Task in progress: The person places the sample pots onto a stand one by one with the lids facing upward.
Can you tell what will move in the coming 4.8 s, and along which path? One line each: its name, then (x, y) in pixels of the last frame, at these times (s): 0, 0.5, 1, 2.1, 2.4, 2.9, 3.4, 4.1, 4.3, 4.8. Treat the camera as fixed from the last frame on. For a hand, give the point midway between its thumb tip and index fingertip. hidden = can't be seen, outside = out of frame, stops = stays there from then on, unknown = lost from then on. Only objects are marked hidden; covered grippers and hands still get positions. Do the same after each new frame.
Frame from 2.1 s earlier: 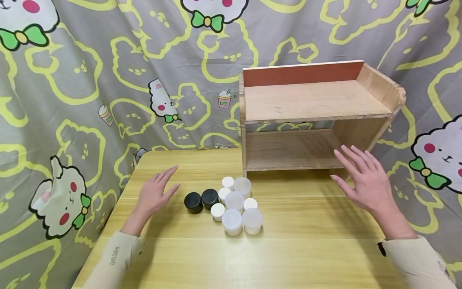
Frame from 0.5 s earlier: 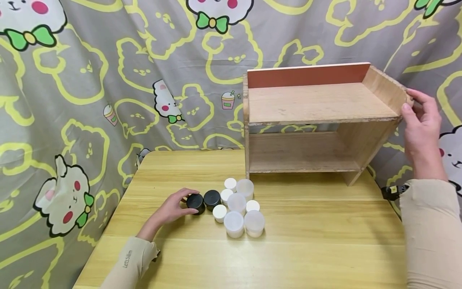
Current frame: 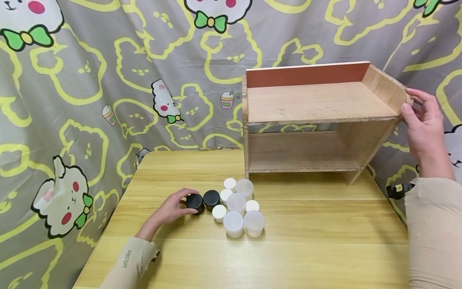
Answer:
black sample pot: (195, 204) (195, 204) (194, 188) (217, 100) (227, 81) (246, 70) (254, 77) (256, 87) stops
left hand: (198, 204) (197, 203) (196, 187) (220, 97) (231, 77) (248, 63) (257, 70) (260, 77) (259, 77) (253, 72)

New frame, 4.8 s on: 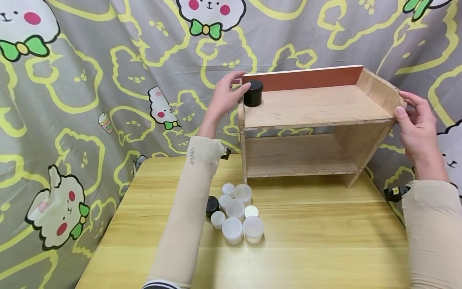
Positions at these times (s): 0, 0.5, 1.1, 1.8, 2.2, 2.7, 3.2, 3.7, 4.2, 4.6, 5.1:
black sample pot: (212, 206) (212, 206) (212, 206) (209, 203) (209, 203) (210, 205) (208, 196) (211, 188) (214, 174) (216, 151) (217, 121)
left hand: (248, 77) (221, 116) (208, 185) (213, 204) (213, 207) (214, 208) (212, 199) (214, 191) (217, 177) (219, 154) (220, 121)

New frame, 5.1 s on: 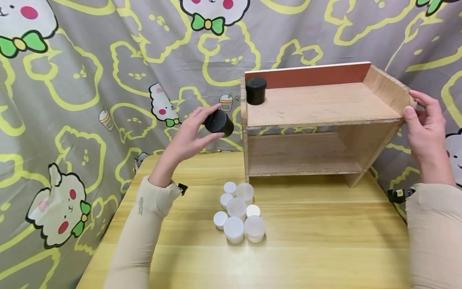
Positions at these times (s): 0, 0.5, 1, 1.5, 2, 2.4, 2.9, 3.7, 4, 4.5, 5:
black sample pot: (219, 124) (231, 100) (247, 88) (258, 94) (257, 100) (258, 102) stops
left hand: (222, 120) (231, 94) (251, 84) (263, 88) (262, 93) (264, 95) (263, 94) (262, 95) (261, 95) (254, 98) (232, 138)

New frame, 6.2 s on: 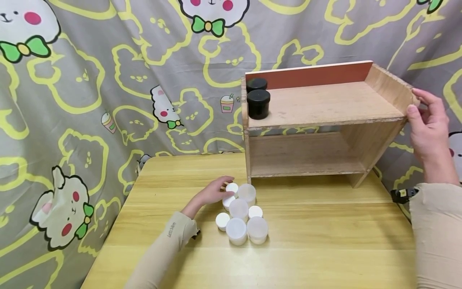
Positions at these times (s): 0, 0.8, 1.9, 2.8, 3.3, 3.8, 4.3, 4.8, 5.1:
small white sample pot: (232, 189) (233, 188) (227, 129) (249, 78) (270, 78) (277, 86) (278, 90) (278, 97) (278, 97)
left hand: (233, 187) (237, 188) (229, 125) (251, 70) (273, 71) (280, 80) (284, 82) (284, 90) (283, 91)

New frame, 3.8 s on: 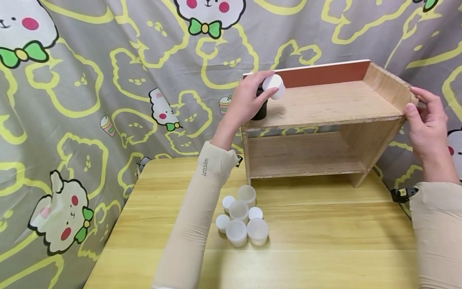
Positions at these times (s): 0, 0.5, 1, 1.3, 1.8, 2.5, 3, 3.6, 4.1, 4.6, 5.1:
small white sample pot: (274, 87) (275, 90) (276, 98) stops
left hand: (278, 80) (282, 83) (282, 90) (281, 92) (278, 94) (281, 90) (274, 92) (247, 105) (246, 108) stops
right hand: (414, 96) (414, 95) (414, 95) (414, 95) (414, 95) (414, 95) (414, 96) (414, 95) (414, 96) (389, 109) (288, 170)

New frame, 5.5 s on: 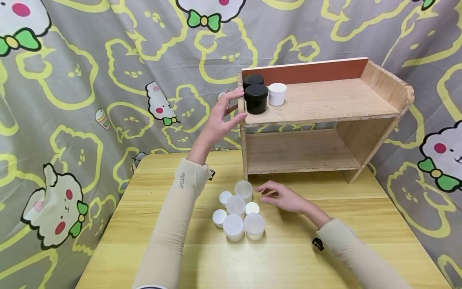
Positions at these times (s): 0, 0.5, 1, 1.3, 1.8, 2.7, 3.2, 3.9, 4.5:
small white sample pot: (252, 209) (252, 209) (252, 208) (252, 208) (259, 197) (281, 140) (288, 110) (282, 103) (279, 100)
right hand: (260, 196) (253, 208) (252, 210) (252, 210) (259, 197) (286, 137) (289, 105) (284, 96) (281, 93)

